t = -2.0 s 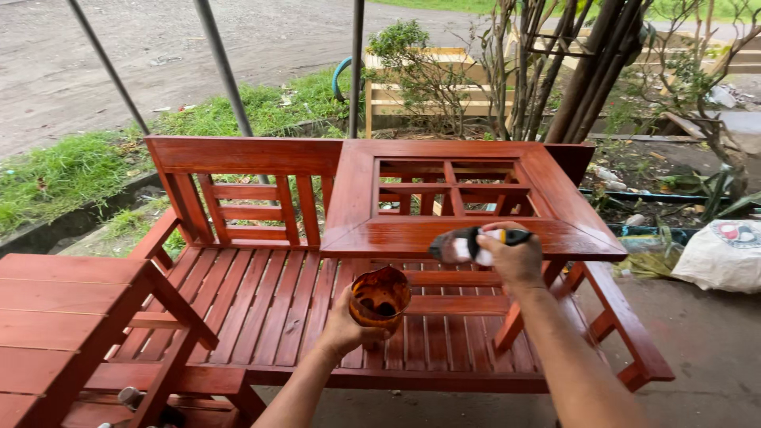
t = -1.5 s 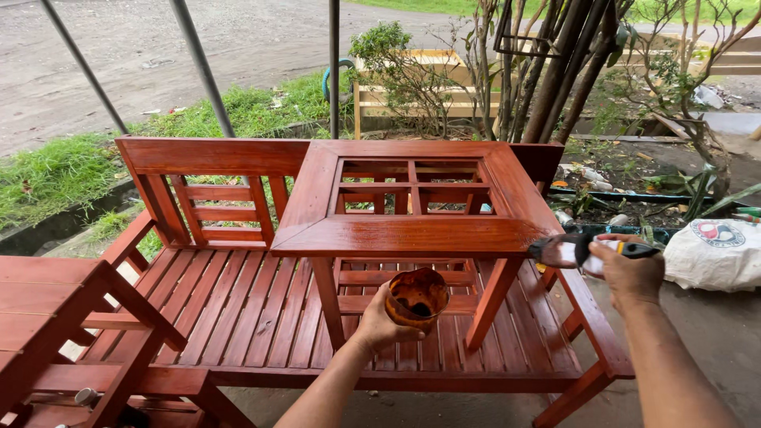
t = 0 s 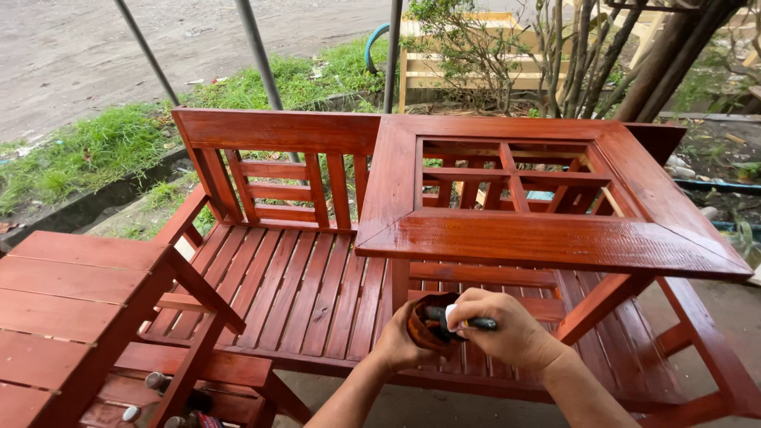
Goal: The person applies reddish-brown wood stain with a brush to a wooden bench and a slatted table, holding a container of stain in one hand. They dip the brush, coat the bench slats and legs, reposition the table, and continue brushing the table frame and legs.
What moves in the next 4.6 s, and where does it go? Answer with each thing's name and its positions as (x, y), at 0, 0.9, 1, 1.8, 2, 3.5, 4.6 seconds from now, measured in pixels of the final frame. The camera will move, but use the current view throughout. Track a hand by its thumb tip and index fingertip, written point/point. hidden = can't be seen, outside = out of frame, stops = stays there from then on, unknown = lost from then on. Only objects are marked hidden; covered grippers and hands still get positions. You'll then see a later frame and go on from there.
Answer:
cut plastic bottle cup of stain: (432, 323) (453, 303) (456, 303) (437, 331) (430, 331) (424, 318) (467, 314)
black-handled paintbrush with white wrap: (454, 319) (475, 309) (476, 309) (481, 311) (477, 288) (446, 290) (645, 300)
left hand: (447, 358)/(434, 298) (463, 334)/(453, 286) (462, 335)/(453, 287) (435, 358)/(434, 312) (428, 356)/(429, 309) (434, 340)/(422, 303) (478, 338)/(464, 299)
right hand: (456, 331)/(453, 326) (479, 326)/(471, 321) (479, 324)/(473, 319) (481, 314)/(481, 307) (485, 285)/(485, 277) (447, 293)/(441, 302) (636, 300)/(642, 310)

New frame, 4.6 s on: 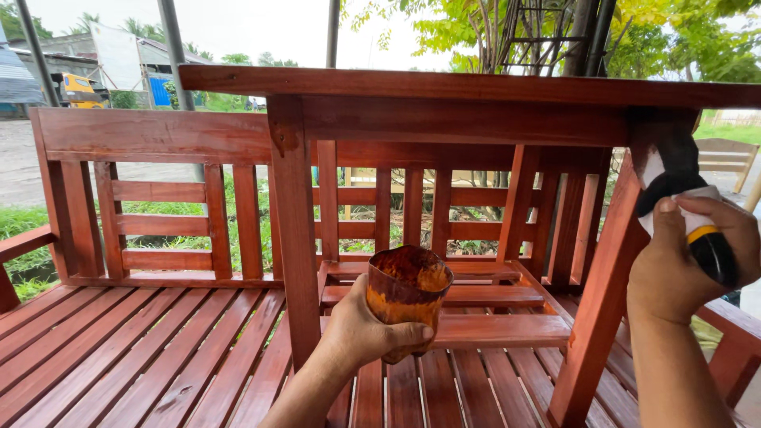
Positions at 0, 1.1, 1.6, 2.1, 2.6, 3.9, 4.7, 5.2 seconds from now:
cut plastic bottle cup of stain: (407, 295) (373, 239) (346, 256) (383, 240) (404, 250) (244, 267) (208, 268) (216, 262)
black-handled paintbrush with white wrap: (678, 196) (443, 167) (279, 157) (503, 178) (715, 188) (295, 158) (322, 318) (327, 201)
left hand: (430, 328)/(402, 279) (397, 274)/(359, 226) (379, 280)/(344, 245) (409, 273)/(361, 231) (429, 283)/(385, 241) (272, 299)/(238, 252) (238, 298)/(199, 255) (247, 292)/(210, 253)
right hand: (663, 207)/(681, 213) (429, 175)/(438, 168) (294, 196)/(267, 174) (498, 194)/(503, 185) (732, 182)/(759, 188) (313, 180)/(288, 180) (336, 331)/(317, 337) (346, 221)/(321, 221)

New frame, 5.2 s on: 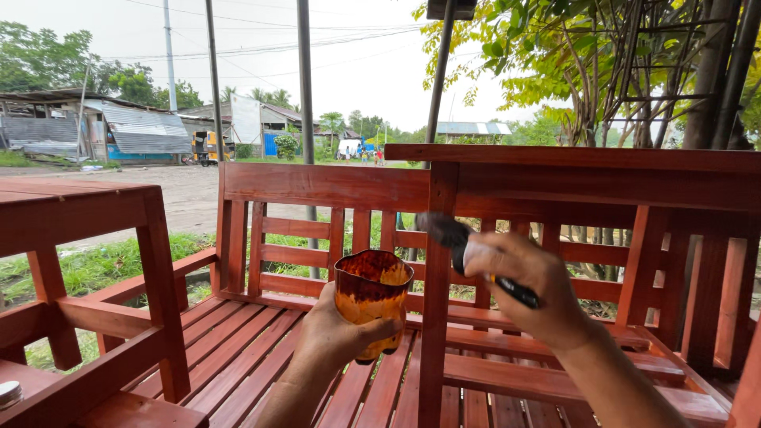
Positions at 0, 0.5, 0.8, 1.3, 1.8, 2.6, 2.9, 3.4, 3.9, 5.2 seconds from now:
cut plastic bottle cup of stain: (372, 295) (381, 296) (380, 307) (387, 326) (390, 340) (401, 348) (398, 347) (399, 341) (389, 338) (454, 366)
black-handled paintbrush with white wrap: (473, 253) (476, 224) (486, 306) (468, 402) outside (520, 409) (495, 392) (510, 269) (520, 238) outside
left hand: (398, 323)/(364, 287) (405, 325)/(373, 289) (402, 336)/(365, 298) (413, 354)/(377, 311) (412, 371)/(374, 328) (422, 383)/(384, 338) (419, 381)/(381, 338) (420, 374)/(383, 331) (410, 370)/(374, 324) (476, 407)/(442, 354)
right hand: (487, 271)/(469, 270) (487, 240)/(475, 239) (495, 318)/(484, 324) (482, 425)/(472, 422) outside (517, 407)/(526, 403) (499, 385)/(508, 380) (527, 267)/(534, 264) (537, 229)/(524, 226) outside

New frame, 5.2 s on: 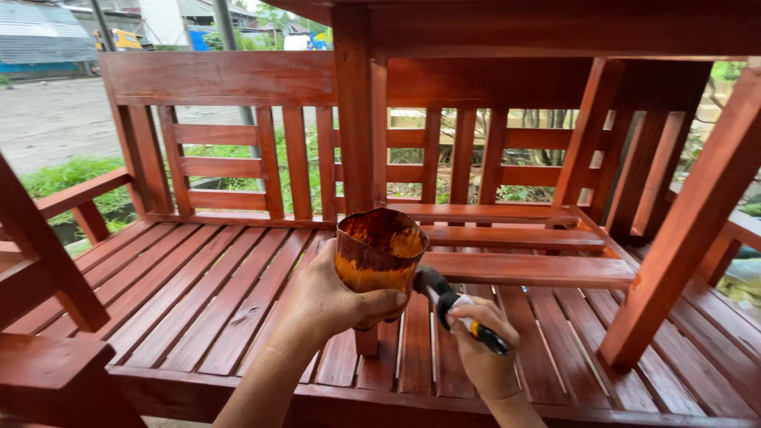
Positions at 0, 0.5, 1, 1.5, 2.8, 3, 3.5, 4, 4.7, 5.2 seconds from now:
cut plastic bottle cup of stain: (379, 258) (414, 265) (417, 266) (403, 264) (417, 256) (416, 256) (422, 257) (390, 249) (375, 256) (396, 261)
black-handled paintbrush with white wrap: (455, 310) (606, 324) (619, 319) (540, 315) (583, 307) (519, 316) (654, 327) (523, 326) (451, 306) (643, 310)
left hand: (399, 295)/(369, 247) (433, 301)/(399, 260) (437, 303)/(400, 262) (423, 304)/(392, 261) (437, 293)/(399, 245) (437, 293)/(397, 243) (443, 295)/(407, 251) (414, 285)/(377, 237) (397, 297)/(364, 250) (418, 299)/(384, 251)
right hand: (451, 316)/(457, 311) (604, 326)/(615, 328) (612, 325)/(614, 330) (531, 313)/(538, 315) (574, 312)/(578, 306) (509, 322)/(515, 320) (641, 327)/(646, 335) (510, 325)/(522, 329) (446, 309)/(455, 308) (639, 313)/(648, 320)

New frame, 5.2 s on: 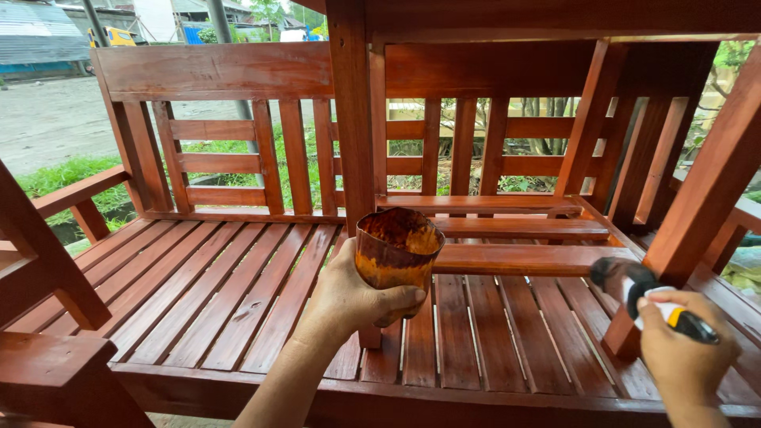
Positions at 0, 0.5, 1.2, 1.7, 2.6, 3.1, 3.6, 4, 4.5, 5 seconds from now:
cut plastic bottle cup of stain: (398, 254) (398, 261) (363, 269) (390, 272) (398, 284) (368, 288) (359, 291) (389, 286) (422, 288) (423, 287)
black-handled paintbrush with white wrap: (648, 298) (603, 229) (425, 220) (458, 223) (566, 214) (447, 217) (408, 224) (408, 226) (538, 225) (598, 218)
left hand: (421, 292)/(386, 244) (420, 301)/(386, 250) (383, 308)/(350, 262) (411, 314)/(373, 269) (418, 319)/(385, 268) (392, 322)/(360, 279) (384, 328)/(351, 280) (411, 325)/(376, 278) (445, 326)/(404, 282) (448, 327)/(408, 270)
right hand: (644, 302)/(653, 308) (594, 229)/(593, 224) (412, 214)/(415, 209) (453, 217)/(457, 209) (563, 214)/(562, 212) (446, 215)/(444, 208) (406, 228)/(402, 217) (411, 223)/(411, 214) (539, 222)/(543, 211) (606, 215)/(598, 213)

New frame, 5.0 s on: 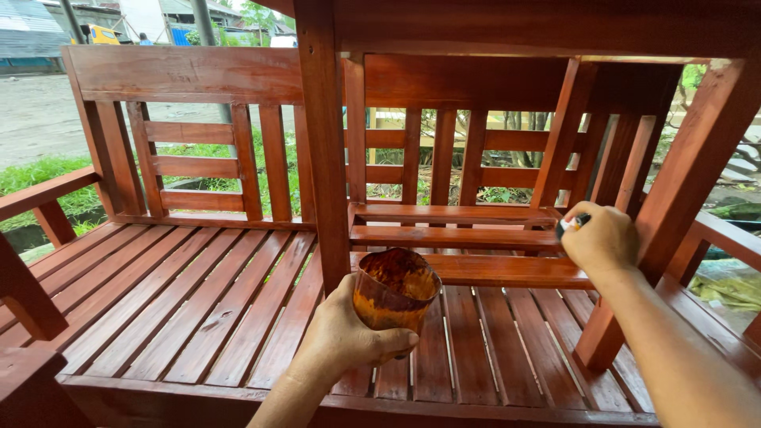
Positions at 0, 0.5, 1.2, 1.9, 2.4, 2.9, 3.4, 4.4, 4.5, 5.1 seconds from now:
cut plastic bottle cup of stain: (395, 295) (383, 300) (348, 311) (380, 306) (411, 304) (410, 306) (420, 302) (425, 300) (419, 303) (424, 298)
black-handled paintbrush with white wrap: (570, 229) (541, 231) (381, 230) (479, 227) (562, 238) (569, 235) (568, 240) (565, 243) (568, 243) (572, 230)
left hand: (417, 336)/(381, 278) (398, 342)/(368, 289) (367, 352)/(338, 296) (398, 348)/(368, 293) (428, 348)/(386, 289) (430, 345)/(387, 293) (437, 345)/(396, 290) (441, 344)/(397, 289) (438, 345)/(396, 284) (441, 337)/(400, 287)
right hand: (577, 226)/(569, 224) (542, 223)/(542, 217) (381, 226)/(383, 218) (480, 232)/(474, 219) (566, 249)/(555, 243) (577, 235)/(563, 236) (587, 238)/(570, 247) (580, 245)/(571, 251) (581, 238)/(570, 246) (585, 234)/(566, 232)

